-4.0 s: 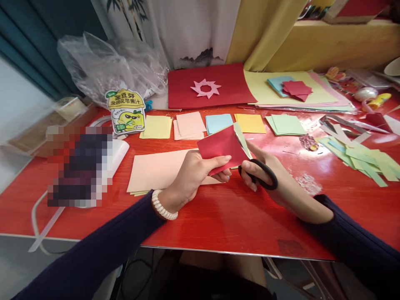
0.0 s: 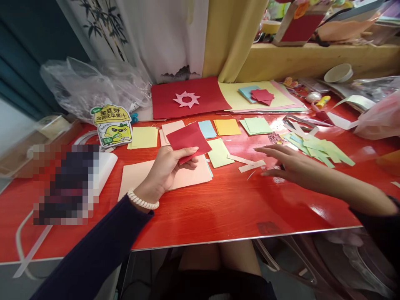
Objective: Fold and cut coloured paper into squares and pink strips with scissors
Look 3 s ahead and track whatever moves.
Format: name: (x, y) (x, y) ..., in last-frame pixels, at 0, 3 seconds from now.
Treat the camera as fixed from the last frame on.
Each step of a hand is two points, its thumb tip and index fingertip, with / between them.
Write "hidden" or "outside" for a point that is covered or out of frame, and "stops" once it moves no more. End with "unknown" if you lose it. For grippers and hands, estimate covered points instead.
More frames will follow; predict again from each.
red paper square: (189, 141) (202, 152)
left hand: (199, 149)/(197, 153) (213, 160)/(210, 167)
right hand: (260, 166)/(255, 155) (218, 153)/(220, 158)

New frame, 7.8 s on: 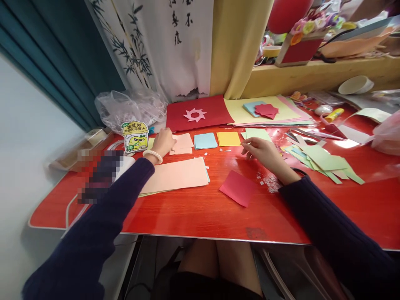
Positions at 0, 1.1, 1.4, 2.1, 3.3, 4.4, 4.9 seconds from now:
red paper square: (238, 188) (250, 166) (258, 161) stops
stack of long coloured paper strips, pink on top: (174, 176) (174, 185) (189, 184) (195, 170) (204, 152) stops
right hand: (241, 146)/(241, 149) (251, 158)/(254, 149) (218, 172)/(218, 163) (229, 173)/(229, 162) (230, 159)/(228, 160) (235, 159)/(237, 164) (236, 157)/(238, 164)

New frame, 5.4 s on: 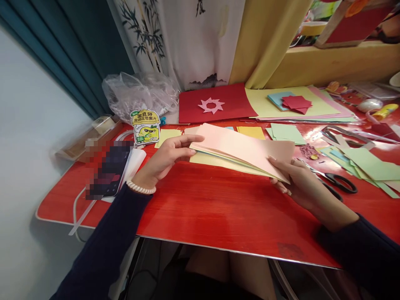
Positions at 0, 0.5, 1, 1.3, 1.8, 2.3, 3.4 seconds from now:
stack of long coloured paper strips, pink on top: (240, 151) (239, 165) (237, 176) (233, 177) (234, 177) (233, 177) (236, 162)
left hand: (197, 153)/(204, 140) (194, 151)/(199, 151) (202, 149)/(197, 154) (203, 165)/(200, 169) (203, 190)/(214, 174) (202, 186)/(213, 168) (199, 162)/(205, 156)
right hand: (267, 159)/(269, 167) (259, 166)/(266, 180) (254, 178)/(264, 197) (254, 178)/(264, 194) (254, 177)/(264, 193) (255, 175)/(262, 190) (263, 168)/(261, 162)

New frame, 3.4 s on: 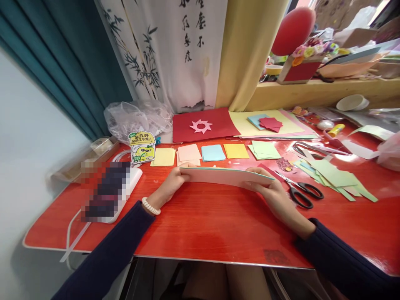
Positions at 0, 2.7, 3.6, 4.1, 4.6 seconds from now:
red paper square: (267, 170) (267, 170) (221, 214) (223, 208) (232, 212)
stack of long coloured paper strips, pink on top: (225, 177) (181, 126) stops
left hand: (192, 179)/(197, 172) (176, 154)/(182, 163) (189, 165)/(190, 160) (191, 164)/(190, 157) (191, 151)/(188, 149)
right hand: (245, 181)/(244, 176) (238, 162)/(240, 154) (231, 242)/(212, 227) (237, 232)/(223, 224) (193, 178)/(192, 179)

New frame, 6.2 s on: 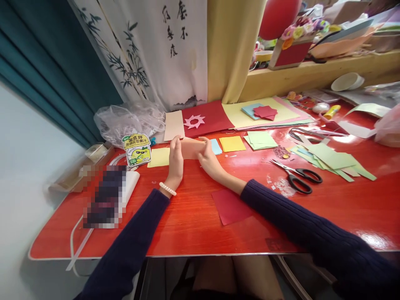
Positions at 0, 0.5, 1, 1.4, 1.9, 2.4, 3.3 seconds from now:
red paper square: (233, 205) (233, 205) (233, 205) (233, 205) (233, 205) (242, 221) (225, 177)
stack of pink paper squares: (192, 148) (194, 147) (193, 150) (190, 150) (180, 143) (183, 151) (188, 153)
left hand: (177, 143)/(181, 134) (187, 154)/(194, 141) (188, 155)/(188, 137) (187, 155)/(185, 143) (178, 151)/(179, 143) (181, 156)/(178, 151) (186, 152)/(186, 143)
right hand: (199, 153)/(199, 137) (200, 154)/(199, 138) (198, 156)/(198, 144) (199, 155)/(197, 139) (206, 169)/(198, 150) (262, 267)/(235, 249) (223, 210)/(215, 188)

